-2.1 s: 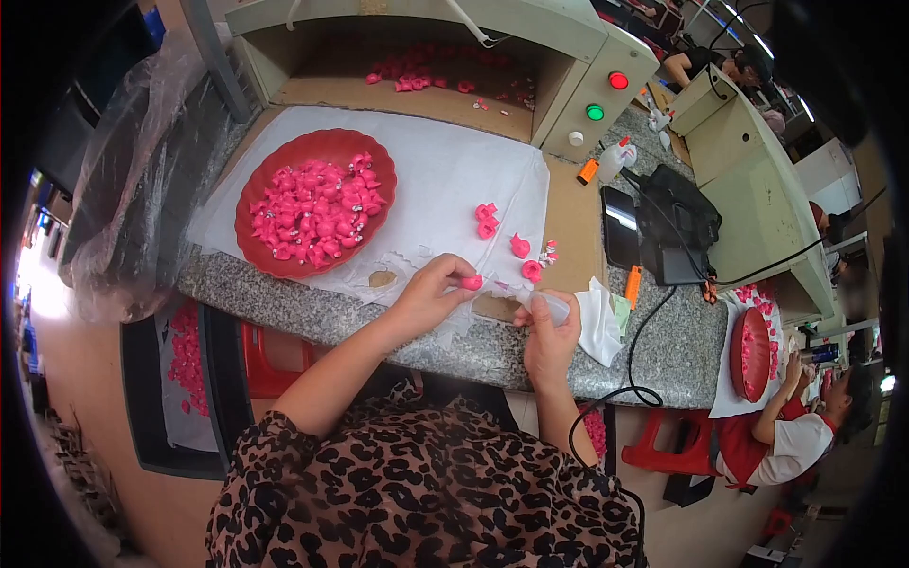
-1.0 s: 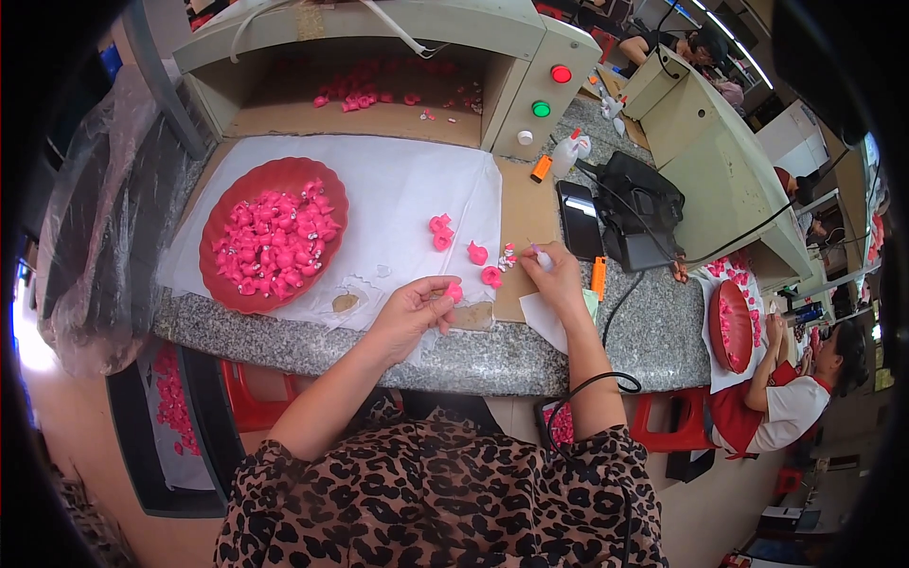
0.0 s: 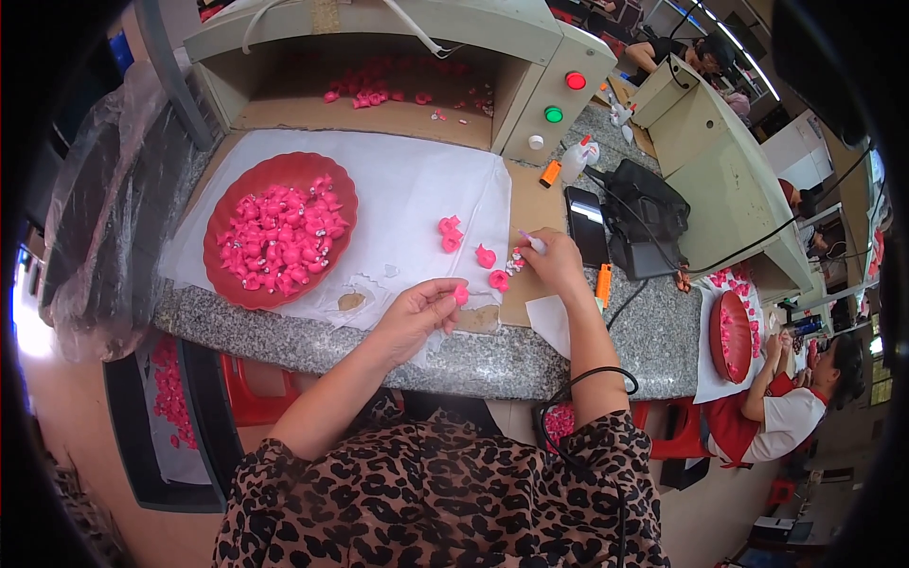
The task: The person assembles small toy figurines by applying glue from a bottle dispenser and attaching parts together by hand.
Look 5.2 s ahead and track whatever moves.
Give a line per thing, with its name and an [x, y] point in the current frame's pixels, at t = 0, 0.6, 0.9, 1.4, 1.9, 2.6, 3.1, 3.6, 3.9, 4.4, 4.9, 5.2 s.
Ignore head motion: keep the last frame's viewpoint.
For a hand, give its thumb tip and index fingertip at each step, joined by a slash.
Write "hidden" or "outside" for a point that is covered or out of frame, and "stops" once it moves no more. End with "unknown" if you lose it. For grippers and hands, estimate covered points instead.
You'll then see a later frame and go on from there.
translucent glue bottle: [537, 244] [552, 243] [520, 301] [507, 311] [499, 320] [507, 334] [503, 322] stops
pink toy figurine: [460, 295] [463, 298] [462, 299] [461, 302] [461, 306] [486, 312] [479, 305] [478, 303] [478, 309] [470, 307] [468, 306] [460, 299]
tiny pink and white toy part: hidden hidden [490, 295] [473, 302] [470, 308] hidden hidden hidden hidden hidden hidden hidden
left hand: [452, 303]/[466, 290] [459, 306]/[468, 289] [461, 309]/[467, 290] [462, 312]/[466, 292] [462, 311]/[468, 299] [485, 322]/[501, 306] [484, 313]/[498, 313] [482, 311]/[495, 314] [486, 315]/[495, 317] [475, 312]/[483, 304] [464, 309]/[475, 318] [453, 299]/[464, 311]
right hand: [527, 254]/[528, 246] [527, 246]/[526, 246] [498, 297]/[496, 297] [483, 306]/[481, 306] [488, 303]/[481, 304] [497, 312]/[492, 312] [491, 310]/[484, 317] [489, 308]/[482, 314] [490, 310]/[482, 317] [485, 304]/[476, 310] [487, 310]/[484, 324] [484, 310]/[483, 322]

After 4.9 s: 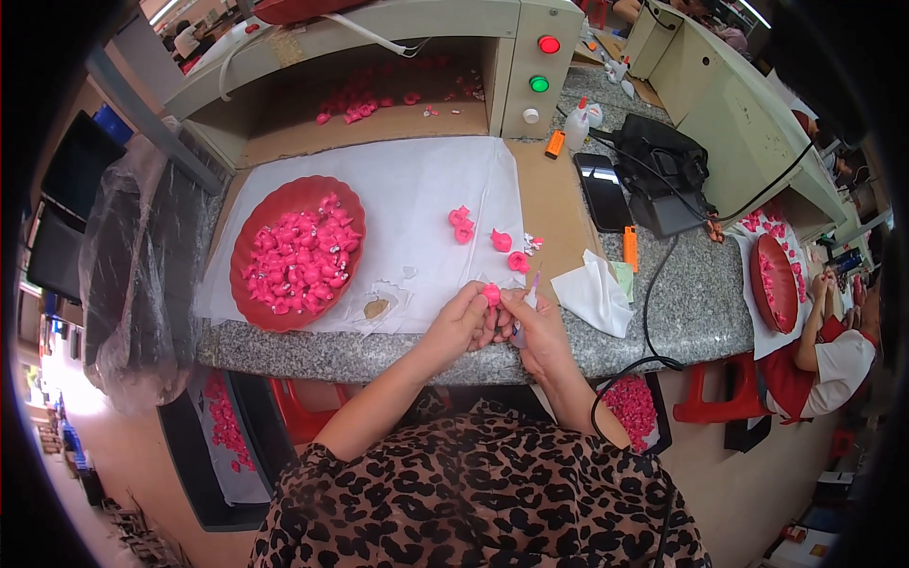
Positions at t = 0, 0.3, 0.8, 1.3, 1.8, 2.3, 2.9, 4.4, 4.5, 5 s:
translucent glue bottle: [525, 310] [524, 308] [524, 311] [517, 322] [518, 297] [537, 293] [528, 301] [538, 287] stops
pink toy figurine: [463, 233] [463, 233] [463, 233] [456, 244] [449, 256] [456, 281] [459, 282] [462, 287] stops
left hand: [486, 297]/[500, 305] [473, 289]/[488, 299] [306, 248]/[335, 237] [457, 246]/[470, 235] [441, 257]/[453, 256] [470, 291]/[464, 275] [472, 293]/[465, 277] [462, 294]/[476, 275] stops
right hand: [509, 295]/[508, 309] [506, 295]/[508, 307] [507, 299]/[508, 309] [524, 300]/[510, 301] [522, 290]/[510, 273] [531, 293]/[536, 283] [518, 302]/[528, 293] [527, 287]/[534, 281] stops

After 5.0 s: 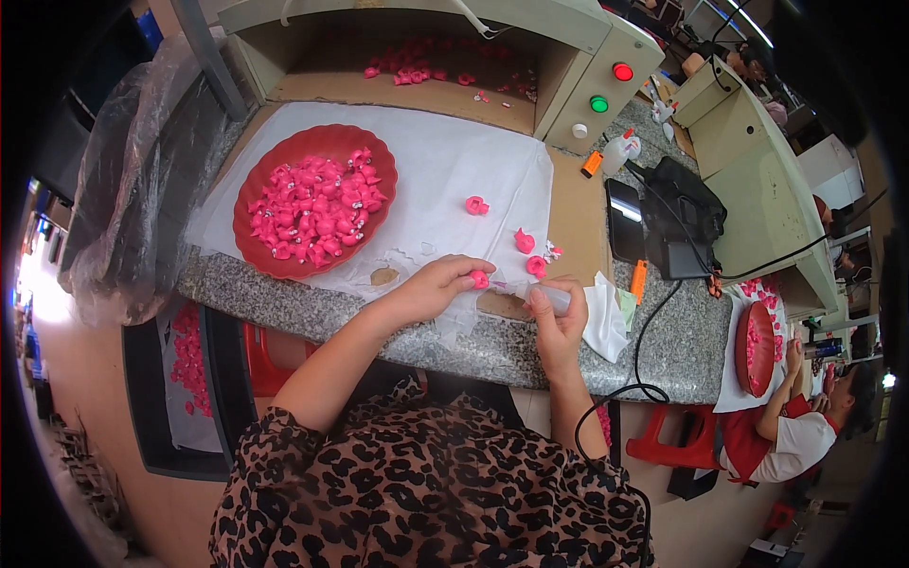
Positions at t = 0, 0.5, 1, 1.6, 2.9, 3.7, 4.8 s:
translucent glue bottle: [550, 298] [549, 297] [549, 297] [545, 302] [542, 303] [562, 282] [564, 261]
left hand: [477, 285]/[492, 272] [478, 284]/[493, 274] [478, 285]/[493, 274] [476, 283]/[490, 271] [474, 287]/[474, 271] [475, 284]/[469, 270] [486, 281]/[500, 270]
right hand: [537, 294]/[544, 291] [538, 293]/[545, 292] [538, 293]/[545, 292] [535, 298]/[544, 298] [530, 299]/[540, 298] [569, 283]/[569, 273] [554, 263]/[557, 257]

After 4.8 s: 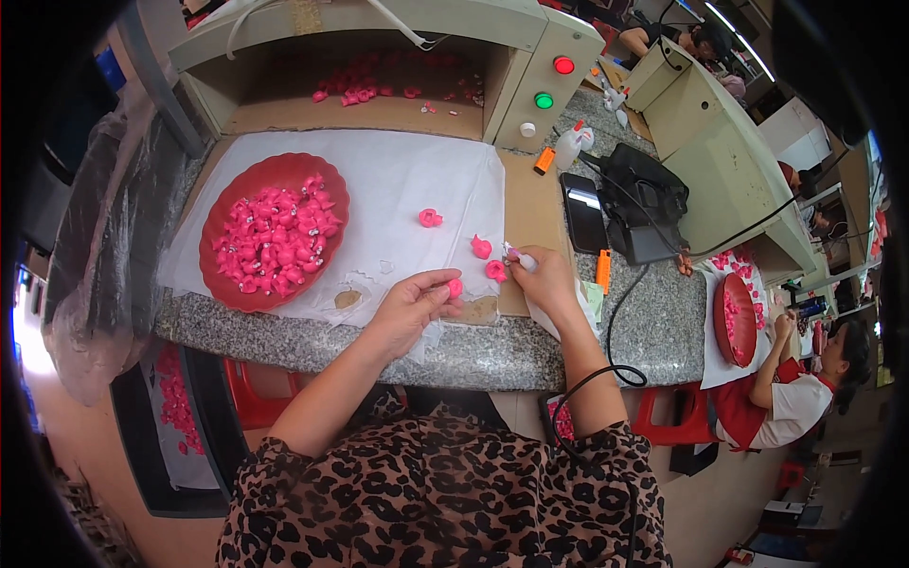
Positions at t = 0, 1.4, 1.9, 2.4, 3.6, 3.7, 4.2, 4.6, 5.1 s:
translucent glue bottle: [525, 261] [503, 299] [495, 299] [492, 319] stops
pink toy figurine: [453, 287] [457, 296] [455, 299] [463, 305] [463, 310] [461, 307] [462, 303] [455, 305] hidden
tiny pink and white toy part: [508, 260] [466, 300] hidden hidden hidden hidden hidden hidden hidden
left hand: [447, 291]/[460, 278] [459, 302]/[463, 292] [455, 303]/[463, 295] [465, 306]/[479, 295] [464, 312]/[478, 313] [465, 312]/[479, 314] [468, 308]/[478, 310] [454, 310]/[466, 313] [354, 243]/[365, 231]
right hand: [515, 265]/[518, 258] [474, 302]/[475, 304] [466, 297]/[465, 301] [479, 302]/[475, 305] [479, 308]/[471, 318] [478, 308]/[470, 317] [479, 304]/[472, 314] [475, 307]/[474, 317] [474, 309]/[476, 318]

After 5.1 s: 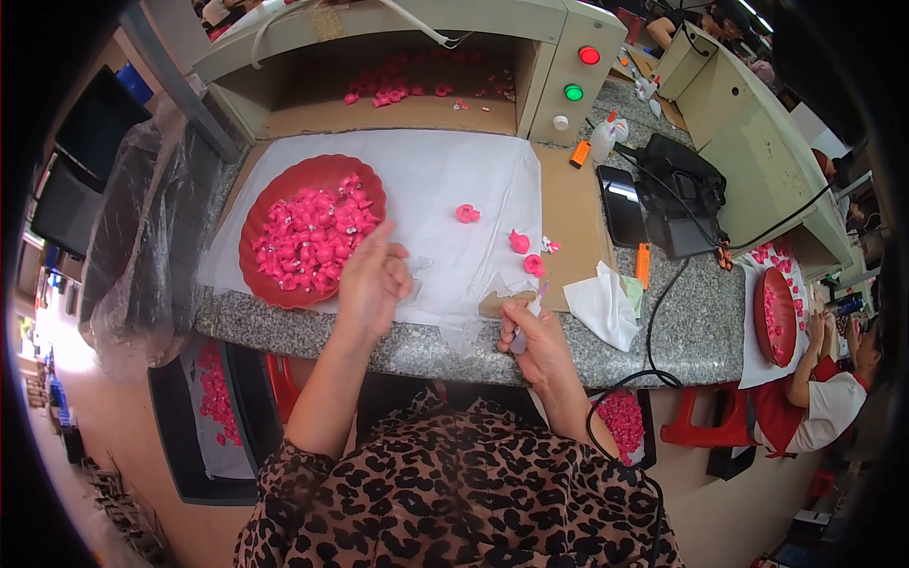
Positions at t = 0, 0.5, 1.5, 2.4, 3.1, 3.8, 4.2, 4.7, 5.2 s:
translucent glue bottle: [527, 321] [515, 323] [540, 312] [531, 315] [533, 314] [538, 311] [539, 310] [535, 313] [552, 294]
pink toy figurine: [467, 213] [463, 211] [471, 283] stops
left hand: [389, 241]/[400, 229] [478, 227]/[451, 212] [481, 296]/[473, 280] [480, 298]/[473, 283] [480, 297]/[473, 284] [480, 297]/[472, 284] [480, 296]/[472, 283] [480, 297]/[474, 282] [473, 294]/[487, 274]
right hand: [510, 305]/[513, 314] [527, 304]/[510, 310] [531, 312]/[542, 303] [519, 316]/[536, 308] [520, 315]/[535, 307] [526, 310]/[539, 306] [529, 309]/[541, 305] [524, 313]/[536, 307] [543, 293]/[550, 289]

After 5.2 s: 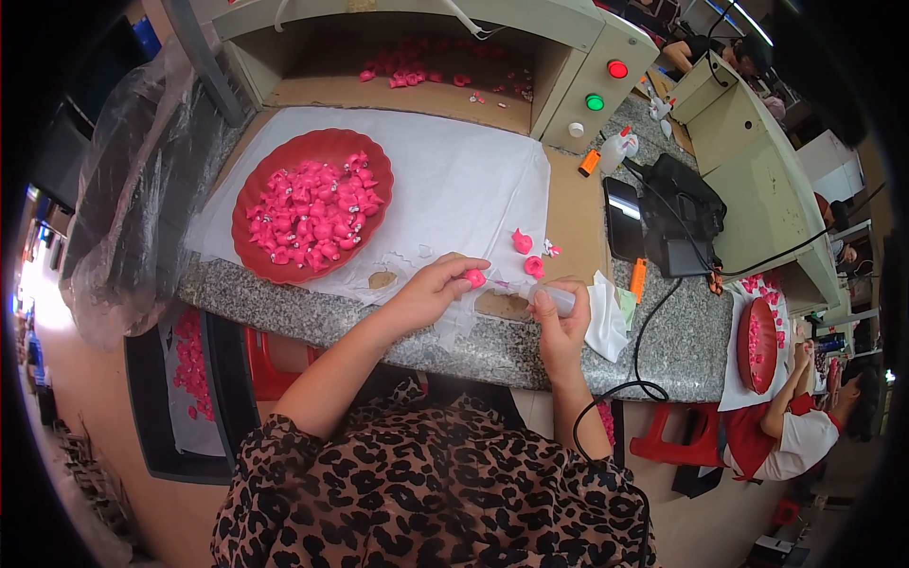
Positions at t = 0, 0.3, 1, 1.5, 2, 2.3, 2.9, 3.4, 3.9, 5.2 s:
translucent glue bottle: [552, 298] [547, 298] [548, 297] [549, 296] [548, 300] [545, 304] [541, 308] [542, 308] [540, 312] [588, 260]
left hand: [473, 288]/[489, 270] [474, 291]/[493, 273] [472, 292]/[494, 275] [473, 293]/[494, 276] [475, 292]/[491, 277] [473, 291]/[487, 277] [474, 291]/[481, 276] [474, 291]/[479, 277] [476, 292]/[470, 278] [483, 280]/[486, 277]
right hand: [544, 296]/[551, 293] [535, 297]/[545, 293] [536, 295]/[544, 291] [538, 295]/[547, 293] [536, 297]/[546, 296] [532, 303]/[544, 299] [529, 306]/[540, 304] [529, 305]/[540, 305] [527, 309]/[541, 304] [568, 267]/[569, 258]

